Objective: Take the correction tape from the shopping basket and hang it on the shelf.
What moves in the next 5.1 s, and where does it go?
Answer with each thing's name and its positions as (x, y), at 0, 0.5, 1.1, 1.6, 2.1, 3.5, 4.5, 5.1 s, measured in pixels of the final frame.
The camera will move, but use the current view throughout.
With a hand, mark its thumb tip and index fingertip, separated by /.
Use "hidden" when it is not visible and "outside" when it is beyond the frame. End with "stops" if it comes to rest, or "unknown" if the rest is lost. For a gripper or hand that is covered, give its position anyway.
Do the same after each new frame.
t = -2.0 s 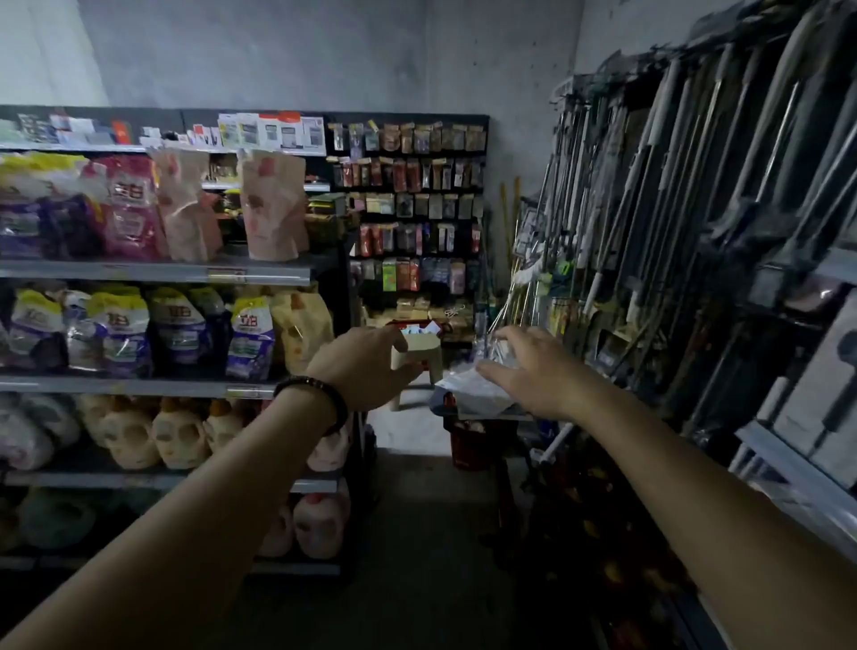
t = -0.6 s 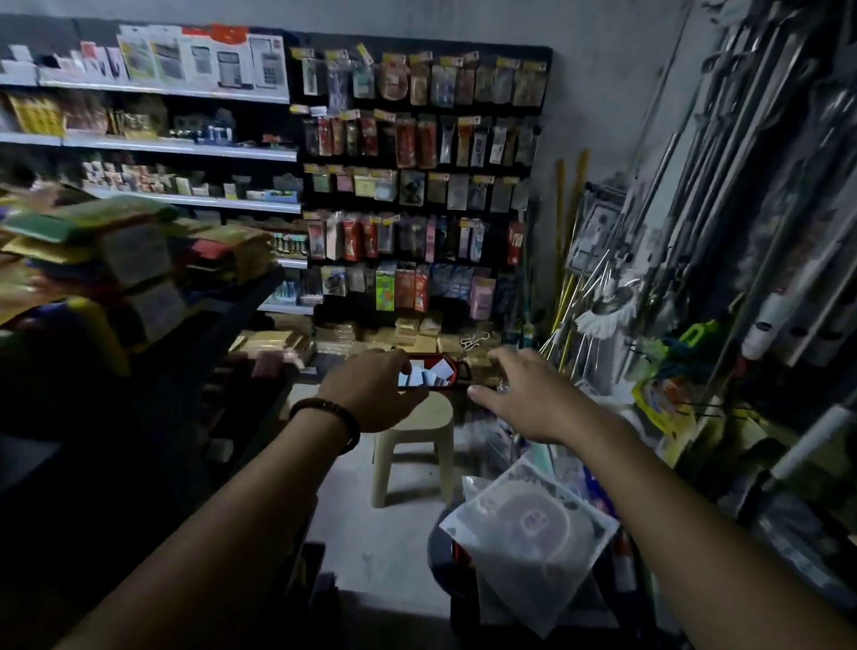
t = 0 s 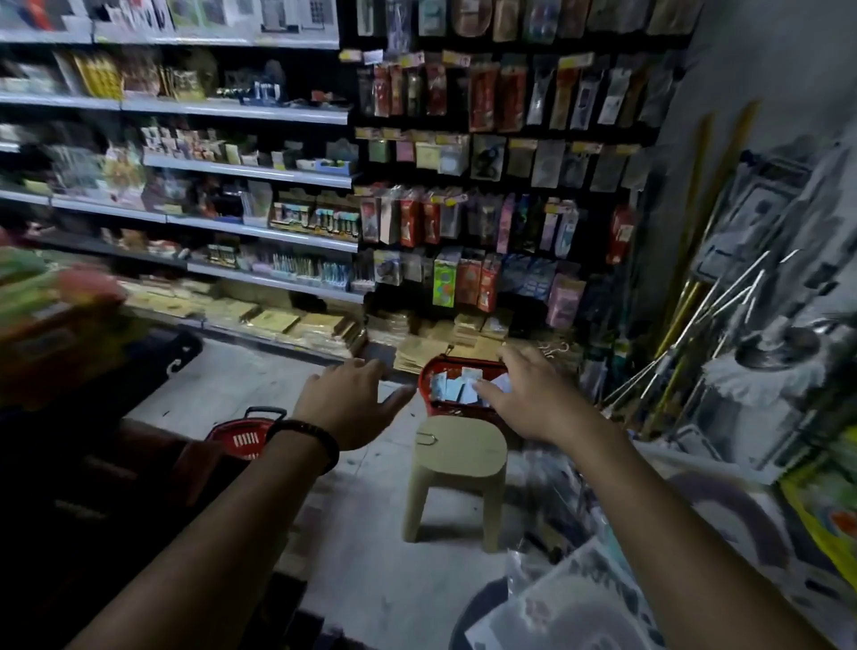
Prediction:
left hand: (417, 386)/(388, 371) (370, 336)/(348, 329) (324, 305)/(300, 310) (341, 265)/(324, 270) (344, 246)/(334, 250) (395, 236)/(390, 239) (456, 308)/(450, 310) (449, 352)/(445, 349)
right hand: (474, 377)/(499, 348) (409, 328)/(428, 312) (343, 312)/(349, 301) (366, 270)/(371, 265) (361, 253)/(372, 250) (404, 240)/(414, 240) (466, 315)/(470, 313) (471, 365)/(476, 361)

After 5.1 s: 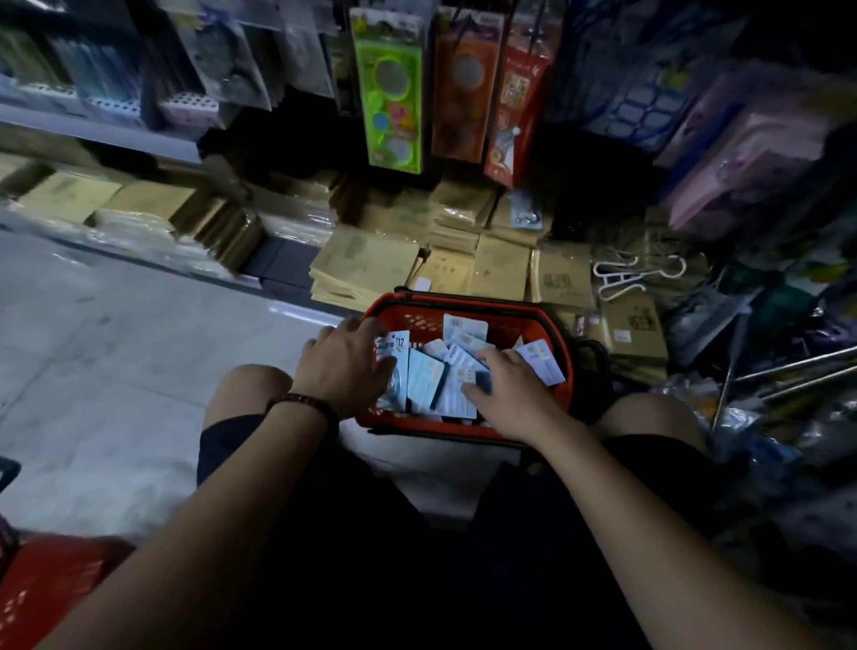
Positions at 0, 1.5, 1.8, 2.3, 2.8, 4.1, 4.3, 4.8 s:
teal correction tape pack: (392, 370) (385, 344) (344, 349) (338, 330) (366, 309) outside outside outside
teal correction tape pack: (424, 379) hidden (384, 351) (386, 361) (412, 297) hidden hidden hidden
left hand: (393, 354)/(383, 336) (405, 346)/(402, 351) (352, 361)/(349, 346) (349, 336)/(338, 325) (370, 319)/(366, 303) outside outside outside
right hand: (464, 383)/(478, 356) (390, 379)/(395, 381) (399, 371)/(403, 368) (399, 353)/(396, 360) (456, 276)/(457, 293) outside unknown

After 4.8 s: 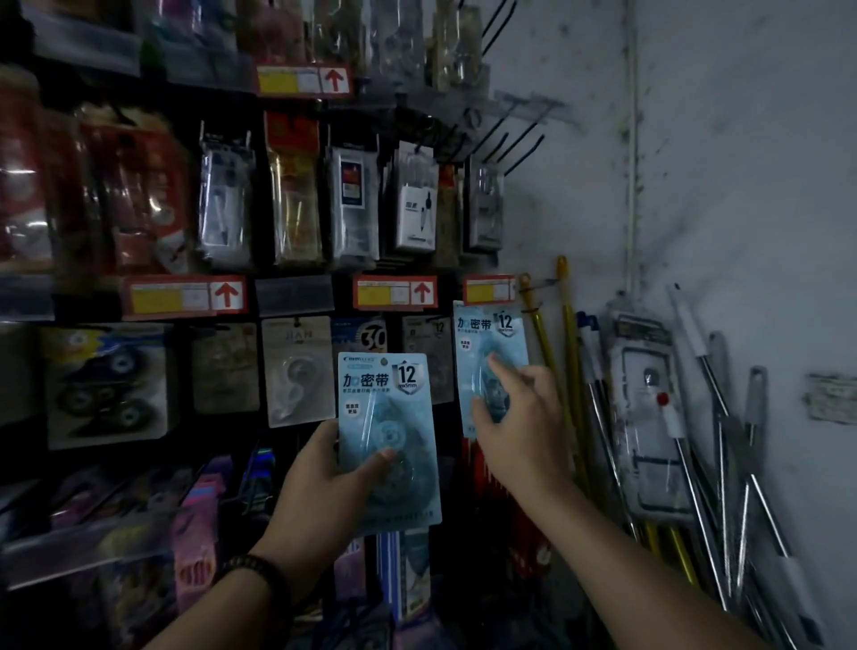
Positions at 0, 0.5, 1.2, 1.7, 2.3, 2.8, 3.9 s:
teal correction tape pack: (388, 441) (408, 423) (425, 393) (497, 385) (489, 371) (472, 366) hidden
teal correction tape pack: (491, 367) (499, 360) (482, 346) (482, 346) (482, 346) (482, 346) hidden
left hand: (390, 446)/(380, 426) (410, 426)/(396, 410) (424, 387)/(414, 376) (462, 410)/(448, 397) (437, 436)/(428, 425) (417, 460)/(408, 461) outside
right hand: (476, 397)/(495, 354) (483, 387)/(499, 344) (468, 385)/(477, 365) (485, 418)/(517, 363) (485, 386)/(507, 339) (469, 394)/(484, 347) outside

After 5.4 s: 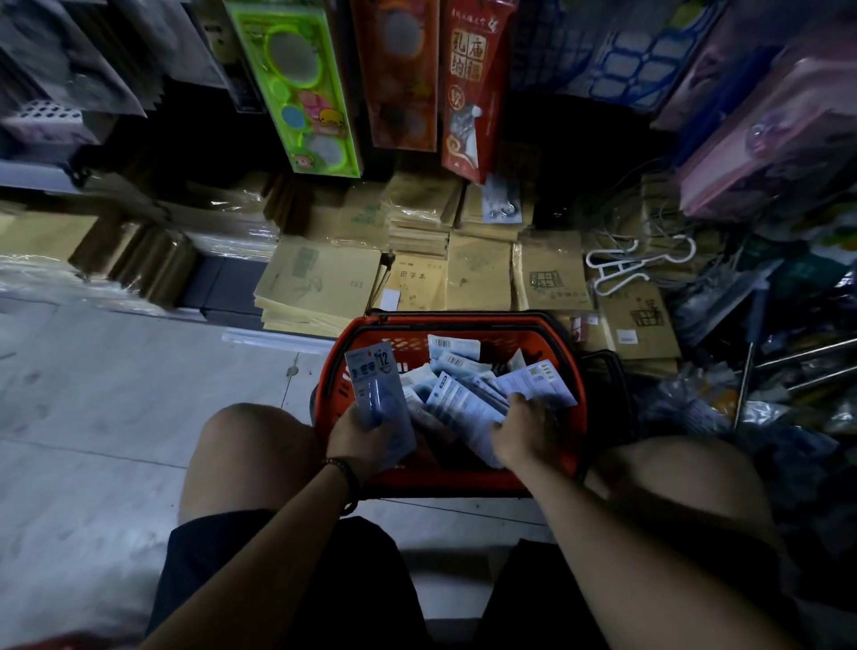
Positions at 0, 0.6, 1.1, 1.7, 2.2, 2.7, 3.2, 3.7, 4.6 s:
blue correction tape pack: (380, 402) (385, 402) (386, 363) (464, 207) hidden hidden hidden hidden hidden
blue correction tape pack: (467, 418) (465, 398) (425, 353) (574, 204) hidden hidden hidden hidden hidden
left hand: (399, 412)/(390, 410) (394, 412)/(387, 406) (408, 372)/(419, 362) (502, 264)/(507, 230) outside unknown
right hand: (492, 419)/(510, 406) (493, 408)/(491, 415) (435, 394)/(434, 376) (519, 282)/(580, 228) unknown

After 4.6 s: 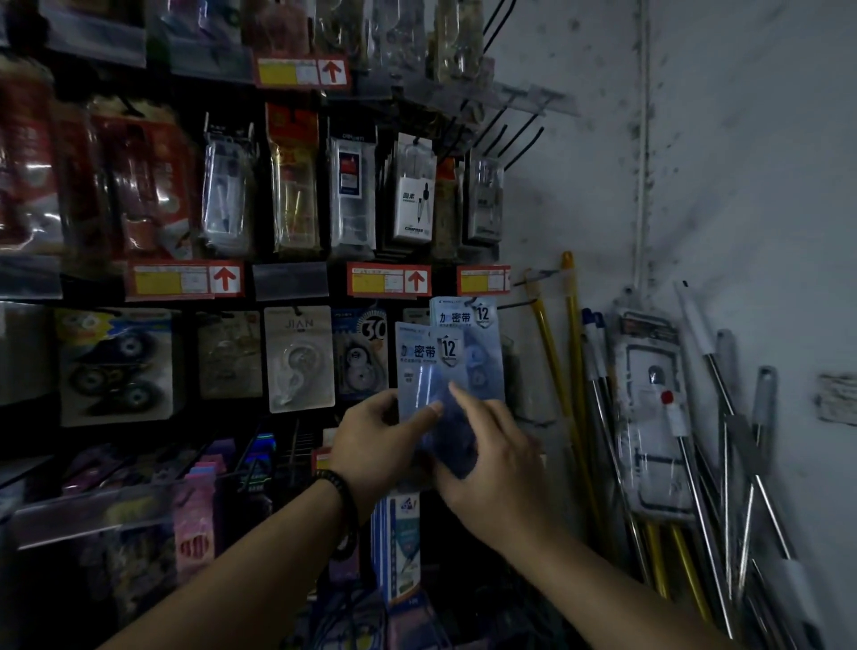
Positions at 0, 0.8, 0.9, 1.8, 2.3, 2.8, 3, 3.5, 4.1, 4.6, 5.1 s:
blue correction tape pack: (435, 399) (479, 362) (476, 360) (452, 370) stops
left hand: (433, 400)/(433, 403) (411, 435)/(406, 429) (408, 437)/(404, 434) outside outside outside outside outside outside outside outside
right hand: (427, 454)/(457, 381) (468, 380)/(494, 333) (467, 379)/(491, 333) outside outside outside outside outside outside unknown

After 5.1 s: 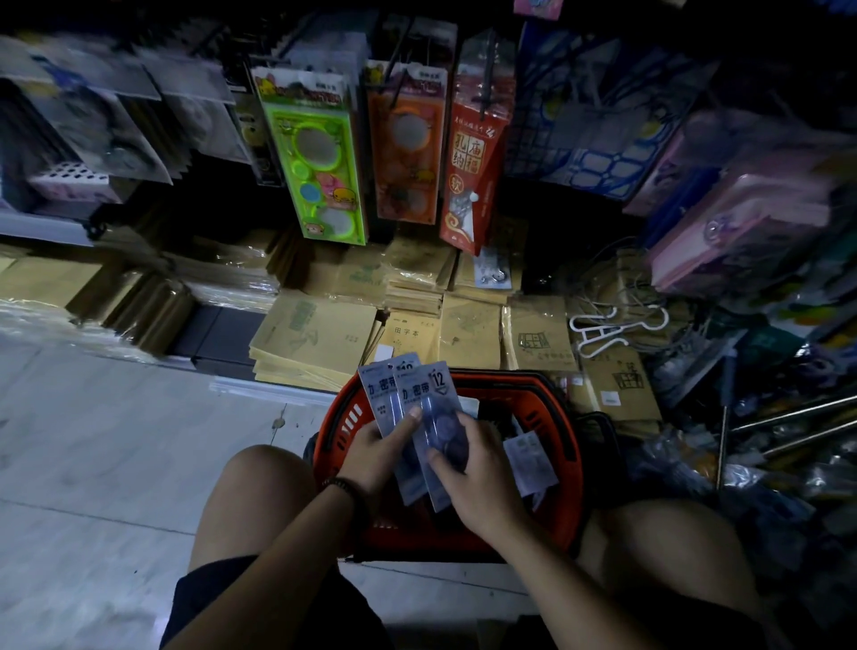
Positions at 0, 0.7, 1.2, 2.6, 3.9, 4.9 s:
blue correction tape pack: (437, 432) (596, 227) outside hidden hidden hidden
blue correction tape pack: (394, 420) (525, 211) outside hidden hidden hidden
left hand: (419, 406)/(422, 409) (551, 217)/(544, 211) outside unknown
right hand: (431, 450)/(450, 410) (594, 257)/(646, 207) outside unknown

